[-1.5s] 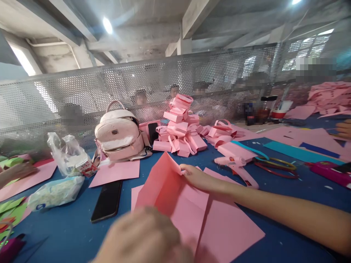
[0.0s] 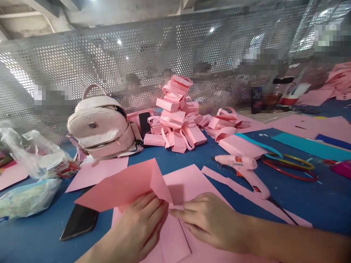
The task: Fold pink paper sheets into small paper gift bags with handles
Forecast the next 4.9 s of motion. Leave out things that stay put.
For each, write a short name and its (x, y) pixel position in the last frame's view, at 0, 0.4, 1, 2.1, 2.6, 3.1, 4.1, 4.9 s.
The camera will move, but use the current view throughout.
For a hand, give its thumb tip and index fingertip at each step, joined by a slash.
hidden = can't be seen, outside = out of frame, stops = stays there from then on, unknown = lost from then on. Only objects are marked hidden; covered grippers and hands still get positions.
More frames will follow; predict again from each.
creased pink paper sheet: (154, 201) (151, 205) (151, 203) (152, 195) (150, 204) (147, 203) (136, 223) (163, 231)
left hand: (159, 221)/(171, 210) (158, 226)/(163, 218) (159, 224)/(167, 217) (156, 219)/(169, 210) unknown
right hand: (186, 222)/(169, 213) (186, 224)/(168, 214) (186, 228)/(169, 211) (186, 223)/(168, 209) (185, 223)/(167, 210) (184, 221)/(166, 209) (177, 230)/(163, 224) (151, 167)/(155, 172)

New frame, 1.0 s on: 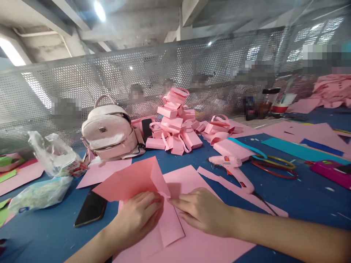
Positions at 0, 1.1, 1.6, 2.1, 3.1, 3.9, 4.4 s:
creased pink paper sheet: (152, 194) (153, 188) (151, 195) (149, 195) (140, 208) (161, 206) (159, 188)
right hand: (180, 214)/(167, 201) (181, 211)/(166, 200) (180, 210)/(166, 201) (179, 209)/(164, 199) (172, 211)/(162, 208) (153, 159)/(156, 163) (160, 149)/(165, 154)

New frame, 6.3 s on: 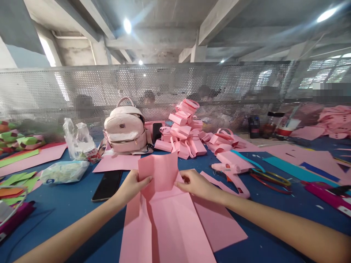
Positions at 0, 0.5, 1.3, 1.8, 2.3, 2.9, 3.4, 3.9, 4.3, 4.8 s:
creased pink paper sheet: (167, 208) (169, 208) (164, 208) (161, 205) (170, 204) (167, 189) (168, 192) (168, 193) (170, 200) (167, 209)
left hand: (156, 178)/(151, 184) (159, 177)/(156, 181) (154, 176)/(149, 182) (152, 172)/(147, 177) (155, 176)/(156, 176) (151, 172)/(151, 169) (152, 173)/(152, 170) (155, 174)/(156, 175) (154, 175)/(155, 176) (158, 179)/(158, 182)
right hand: (176, 183)/(187, 184) (172, 182)/(179, 182) (175, 186)/(182, 189) (174, 187)/(176, 189) (177, 178)/(189, 181) (179, 173)/(185, 181) (182, 177)/(185, 177) (182, 176)/(188, 178) (183, 177)/(178, 177) (186, 192)/(176, 193)

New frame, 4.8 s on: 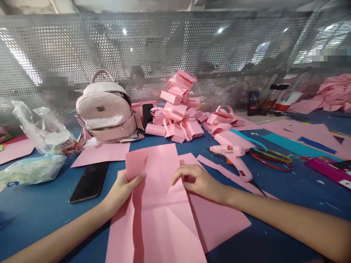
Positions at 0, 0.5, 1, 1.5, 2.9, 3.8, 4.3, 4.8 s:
creased pink paper sheet: (161, 206) (165, 215) (164, 211) (166, 209) (163, 204) (164, 203) (162, 200) (163, 199)
left hand: (148, 172)/(149, 173) (150, 175)/(152, 178) (150, 176)/(154, 173) (150, 176)/(156, 174) (148, 173)/(154, 175) (152, 176)/(156, 183) (146, 172)/(152, 174) (147, 171)/(153, 173)
right hand: (184, 182)/(172, 185) (181, 186)/(172, 194) (177, 195)/(171, 202) (176, 197)/(173, 201) (178, 181)/(173, 186) (182, 172)/(171, 176) (174, 176)/(180, 176) unknown

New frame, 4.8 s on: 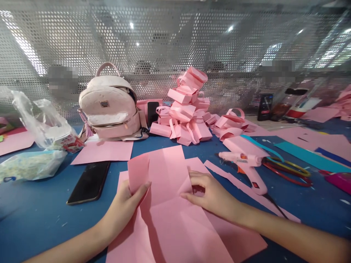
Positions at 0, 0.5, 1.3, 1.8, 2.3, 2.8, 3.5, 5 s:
creased pink paper sheet: (170, 212) (172, 216) (166, 211) (171, 206) (187, 221) (189, 226) stops
left hand: (153, 179)/(158, 180) (153, 191)/(157, 195) (152, 179)/(152, 191) (144, 174)/(147, 166) (138, 167)/(141, 149) (154, 215)/(171, 208) (152, 212)/(169, 206) (154, 215)/(158, 220)

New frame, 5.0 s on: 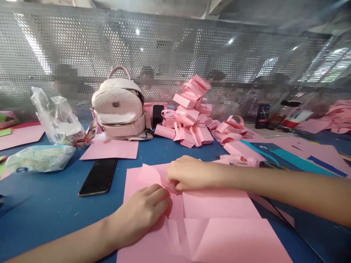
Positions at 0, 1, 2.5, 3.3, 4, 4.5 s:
creased pink paper sheet: (195, 218) (184, 215) (184, 224) (188, 222) (189, 209) (182, 198)
left hand: (164, 207)/(167, 213) (151, 192)/(152, 199) (145, 201)/(146, 203) (129, 172)/(117, 144) (169, 166)/(168, 166) (160, 163)/(162, 162)
right hand: (182, 186)/(180, 193) (175, 182)/(174, 186) (157, 204)/(160, 195) (167, 192)/(174, 181) (179, 176)/(185, 171) (181, 167)/(187, 171)

